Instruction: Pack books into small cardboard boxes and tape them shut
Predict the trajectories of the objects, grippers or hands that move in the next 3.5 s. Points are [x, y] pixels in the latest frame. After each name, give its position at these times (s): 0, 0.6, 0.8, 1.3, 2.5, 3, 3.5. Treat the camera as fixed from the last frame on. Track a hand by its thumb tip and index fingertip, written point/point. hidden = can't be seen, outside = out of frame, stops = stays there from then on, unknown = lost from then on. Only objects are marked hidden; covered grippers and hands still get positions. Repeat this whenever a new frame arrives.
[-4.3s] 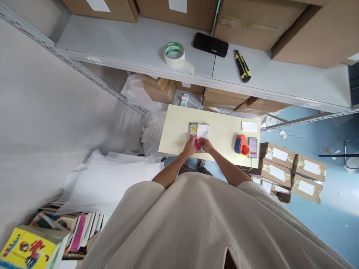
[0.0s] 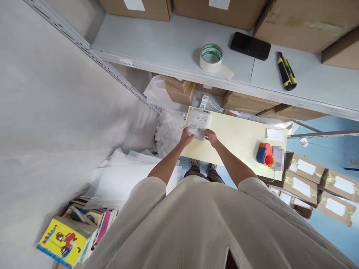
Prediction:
small cardboard box with white labels: hidden [89, 262] [89, 262] [89, 262] [89, 262] [125, 227] [119, 233]
left hand: [196, 134]/[191, 126] [189, 142]/[187, 135] [190, 149]/[188, 143] [192, 178]/[188, 171] [145, 263]/[138, 255] [150, 268]/[136, 268] outside
right hand: [204, 132]/[204, 130] [208, 137]/[208, 136] [211, 143]/[211, 142] [207, 162]/[208, 160] [142, 250]/[143, 244] [143, 255]/[141, 250] outside

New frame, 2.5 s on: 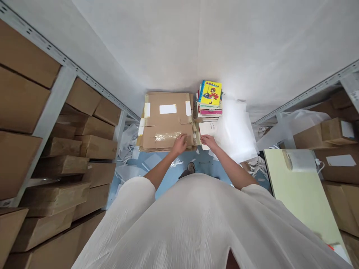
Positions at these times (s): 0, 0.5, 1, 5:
small cardboard box with white labels: [168, 120] [167, 121] [164, 118] [289, 173]
left hand: [185, 143]/[188, 136] [178, 147]/[176, 137] [178, 141]/[173, 131] [265, 164]/[263, 158]
right hand: [200, 138]/[201, 137] [192, 139]/[193, 137] [187, 131]/[187, 129] unknown

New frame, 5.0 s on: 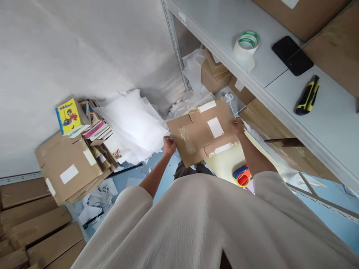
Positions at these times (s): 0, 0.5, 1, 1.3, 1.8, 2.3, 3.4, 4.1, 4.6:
small cardboard box with white labels: [203, 132] [205, 124] [228, 130] [237, 135] [236, 140] [233, 144] [229, 142] [225, 148] [219, 149]
left hand: [175, 141]/[172, 137] [173, 115]/[172, 111] [200, 105]/[199, 104] [212, 107]/[217, 97] [224, 125]/[225, 117] [213, 120]/[221, 122] [219, 126]/[225, 116] [214, 136]/[222, 125] [209, 138]/[215, 128]

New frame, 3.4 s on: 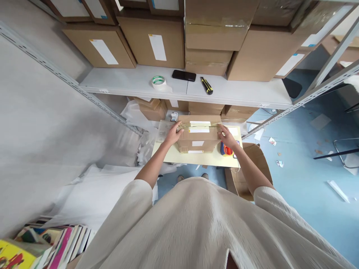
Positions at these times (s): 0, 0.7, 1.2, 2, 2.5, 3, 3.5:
small cardboard box with white labels: [199, 133] [201, 138] [199, 143] [196, 144] [194, 144] [194, 144] [199, 143]
orange and blue tape dispenser: [226, 149] [226, 149] [226, 149] [226, 149] [227, 147] [227, 146] [215, 127]
left hand: [184, 130]/[183, 122] [187, 137]/[185, 128] [186, 142]/[184, 133] [196, 148]/[195, 137] [196, 148]/[195, 137] [196, 149]/[194, 137] [199, 148]/[196, 133]
right hand: [217, 133]/[217, 123] [220, 139]/[219, 130] [219, 144]/[217, 135] [213, 146]/[213, 137] [225, 153]/[225, 152] [230, 150]/[228, 150] [224, 130]/[221, 130]

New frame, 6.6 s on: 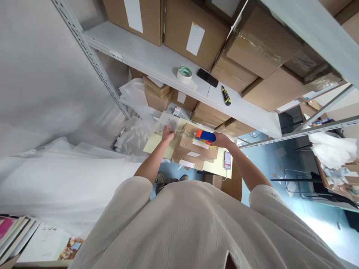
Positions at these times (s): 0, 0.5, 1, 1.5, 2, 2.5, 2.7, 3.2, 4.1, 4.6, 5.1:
small cardboard box with white labels: [194, 149] [194, 149] [194, 151] [193, 150] [197, 146] [197, 145] [197, 146] [197, 145] [197, 146] [197, 146] [201, 140]
orange and blue tape dispenser: [206, 136] [205, 136] [204, 136] [210, 137] [238, 150] [229, 150] [226, 148] [224, 148] [223, 155] [224, 161] [224, 161]
left hand: [175, 132]/[171, 127] [178, 135]/[177, 131] [193, 141]/[195, 128] [192, 143]/[190, 128] [191, 143]/[190, 129] [191, 143]/[191, 131] [193, 144]/[193, 133] [194, 145]/[192, 134] [194, 144]/[193, 134] [189, 134]/[188, 126] [191, 127]/[189, 116]
right hand: [209, 144]/[212, 138] [209, 144]/[212, 138] [208, 143]/[211, 138] [212, 147]/[213, 139] [241, 157]/[242, 153] [231, 156]/[229, 151] [228, 155]/[226, 149] [226, 153]/[223, 148] [217, 160]/[218, 159] [223, 147]/[219, 149] [225, 138]/[227, 135]

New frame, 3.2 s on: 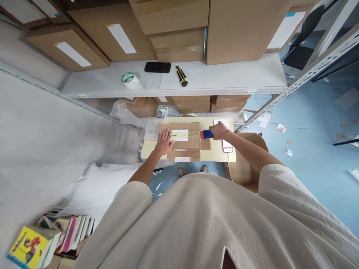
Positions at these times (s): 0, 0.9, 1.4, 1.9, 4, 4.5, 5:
small cardboard box with white labels: [182, 140] [181, 141] [177, 141] [175, 135] [178, 129] [178, 132] [177, 133]
orange and blue tape dispenser: [207, 134] [214, 141] [208, 149] stops
left hand: [174, 141]/[171, 131] [174, 141]/[172, 131] [165, 133]/[163, 125] [162, 126]/[158, 116] unknown
right hand: [216, 138]/[212, 133] [211, 147]/[214, 146] [206, 134]/[206, 136] [198, 124]/[204, 119] [204, 130]/[202, 129] [210, 135]/[207, 133] [182, 131]/[187, 124]

